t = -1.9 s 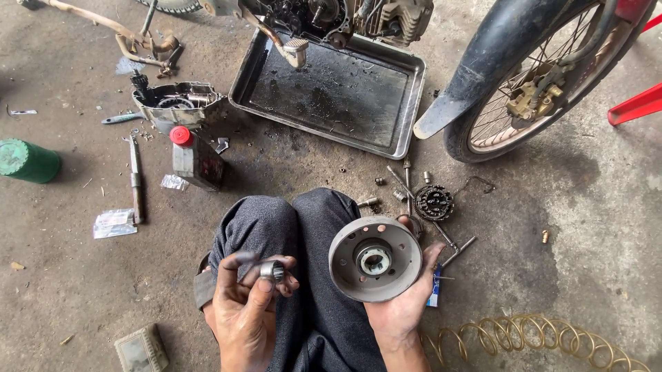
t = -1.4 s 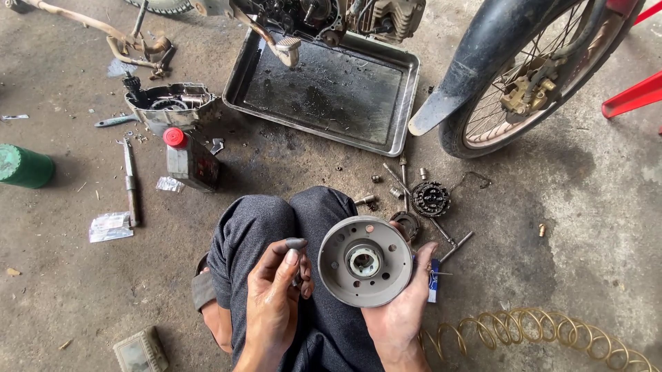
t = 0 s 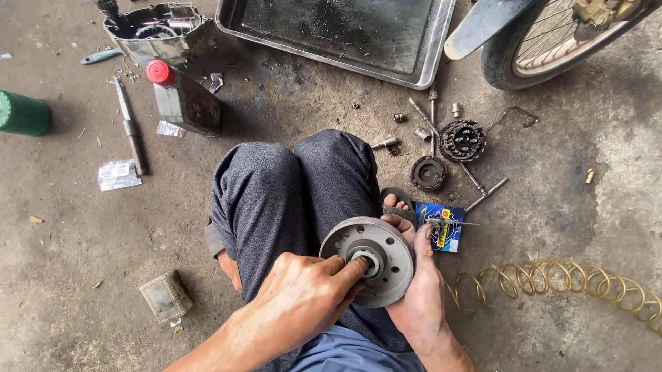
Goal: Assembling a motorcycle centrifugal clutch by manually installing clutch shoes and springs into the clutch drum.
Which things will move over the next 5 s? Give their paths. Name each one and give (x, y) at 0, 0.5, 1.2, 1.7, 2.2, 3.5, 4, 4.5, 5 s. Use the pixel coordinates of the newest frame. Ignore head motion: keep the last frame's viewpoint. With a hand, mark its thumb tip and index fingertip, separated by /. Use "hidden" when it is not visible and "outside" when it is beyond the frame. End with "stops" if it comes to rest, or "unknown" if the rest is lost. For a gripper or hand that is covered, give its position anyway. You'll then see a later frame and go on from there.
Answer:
grey metal clutch drum: (366, 261) (368, 261) (361, 258) (366, 249) (364, 250) (364, 254) (359, 255) (356, 255) (352, 254)
left hand: (360, 286)/(355, 269) (363, 281)/(353, 276) (354, 268)/(349, 260) (345, 261)/(341, 250) (358, 250)/(356, 251) (361, 255)/(365, 242) (359, 260)/(361, 247) (356, 258)/(360, 247) (362, 259)/(365, 245)
right hand: (430, 228)/(384, 220) (433, 229)/(387, 222) (432, 248)/(392, 227) (425, 226)/(400, 195) (422, 226)/(410, 194) (425, 227)/(430, 198) (416, 228)/(408, 217) (414, 229)/(380, 219) (411, 229)/(376, 218)

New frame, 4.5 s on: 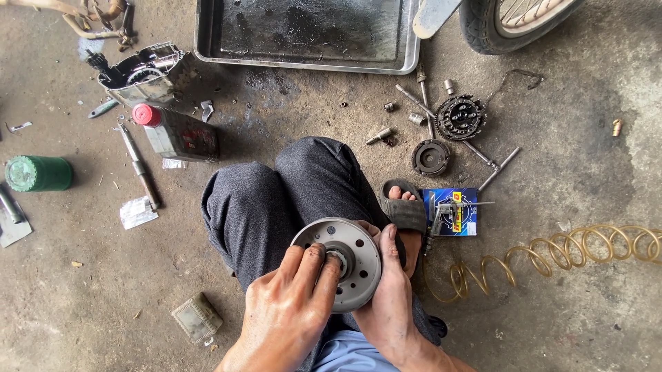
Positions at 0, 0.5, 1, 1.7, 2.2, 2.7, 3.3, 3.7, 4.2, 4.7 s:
grey metal clutch drum: (337, 265) (333, 263) (333, 262) (351, 266) (347, 259) (331, 263) (342, 246) (311, 241) (310, 256) (308, 251)
splined steel bushing: hidden hidden hidden hidden (289, 293) (284, 294) (276, 295) (270, 295) (262, 296) hidden
left hand: (327, 270)/(330, 258) (328, 272)/(332, 256) (327, 265)/(332, 256) (284, 282)/(274, 240) (320, 282)/(326, 260) (317, 281)/(314, 262) (350, 278)/(323, 246) (275, 252)/(282, 241) (288, 281)/(279, 260) (291, 289)/(274, 262)
right hand: (393, 228)/(357, 224) (391, 229)/(354, 222) (392, 228)/(352, 223) (403, 226)/(388, 195) (392, 221)/(367, 206) (388, 231)/(377, 205) (350, 235)/(335, 211) (377, 238)/(357, 217) (358, 233)/(369, 201) (371, 228)/(361, 232)

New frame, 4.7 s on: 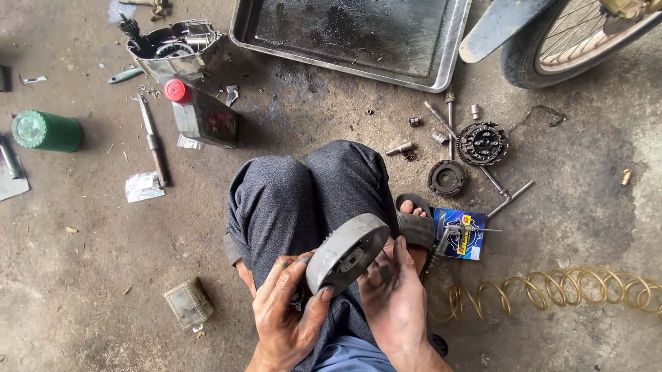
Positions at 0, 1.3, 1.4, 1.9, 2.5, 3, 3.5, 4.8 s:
grey metal clutch drum: (348, 255) (359, 266) (358, 265) (352, 260) (354, 263) (359, 261) (364, 259) (363, 265)
left hand: (327, 290)/(312, 261) (319, 271)/(333, 257) (320, 269)/(334, 256) (321, 273)/(328, 258) (325, 277)/(330, 261) (328, 278)/(332, 260) (325, 270)/(337, 252) (335, 276)/(343, 263)
right hand: (400, 240)/(390, 242) (362, 292)/(367, 285) (362, 291)/(370, 282) (349, 270)/(349, 266) (355, 276)/(363, 270) (359, 285)/(368, 282) (358, 283)/(365, 289) (405, 288)/(376, 269)

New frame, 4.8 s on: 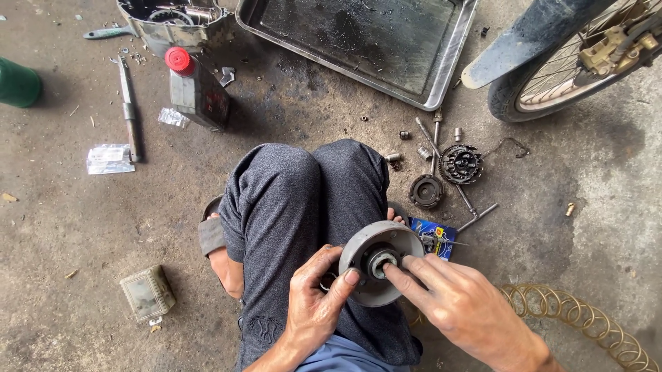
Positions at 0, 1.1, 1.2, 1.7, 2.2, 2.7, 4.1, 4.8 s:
left hand: (357, 272)/(357, 260) (363, 269)/(361, 257) (364, 269)/(362, 258) (365, 270)/(362, 259) (365, 267)/(362, 257) (364, 266)/(364, 256) (345, 256)/(353, 251) (335, 262)/(344, 252)
right hand: (414, 289)/(389, 268) (401, 265)/(398, 262) (398, 262)/(403, 259) (394, 256)/(403, 245) (394, 255)/(403, 249) (394, 255)/(402, 251) (463, 263)/(438, 253) (432, 277)/(421, 251)

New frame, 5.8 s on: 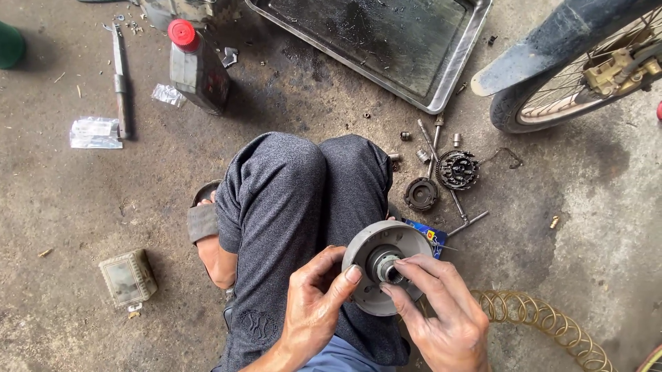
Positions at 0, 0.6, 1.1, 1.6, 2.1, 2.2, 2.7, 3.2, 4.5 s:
splined steel bushing: (393, 273) (391, 266) (386, 266) (383, 263) (382, 263) (381, 264) (379, 268) stops
left hand: (358, 269)/(363, 262) (358, 271)/(362, 263) (356, 271)/(358, 265) (359, 268)/(357, 262) (356, 269)/(359, 260) (354, 268)/(357, 260) (352, 269)/(354, 262) (350, 267)/(354, 260) (372, 272)/(353, 244)
right hand: (387, 285)/(399, 264) (392, 285)/(391, 258) (385, 283)/(390, 257) (382, 283)/(387, 256) (401, 288)/(383, 258) (400, 290)/(381, 260) (401, 288)/(379, 265) (401, 286)/(378, 264) (391, 280)/(419, 233)

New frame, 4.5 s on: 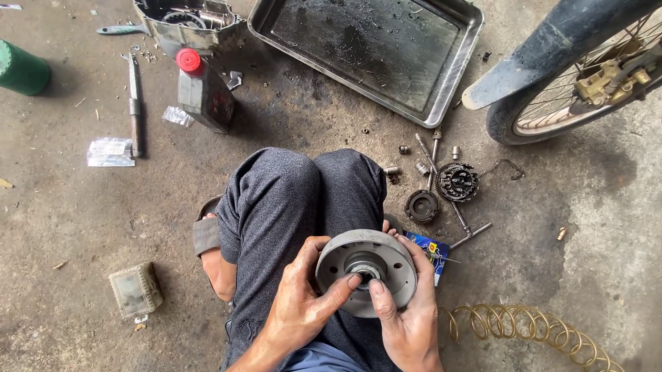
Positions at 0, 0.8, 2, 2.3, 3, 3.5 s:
grey metal clutch drum: (366, 273) (363, 276) (359, 270) (361, 272) (368, 269) (411, 299)
splined steel bushing: (365, 277) (362, 279) (358, 274) (360, 275) (366, 271) (411, 303)
left hand: (357, 278)/(341, 251) (357, 283)/(341, 254) (348, 269)/(339, 244) (353, 276)/(341, 249) (351, 269)/(344, 243) (376, 341)/(378, 258)
right hand: (376, 285)/(404, 240) (374, 287)/(400, 242) (373, 284)/(395, 234) (375, 279)/(395, 236) (409, 275)/(401, 231) (393, 311)/(439, 234)

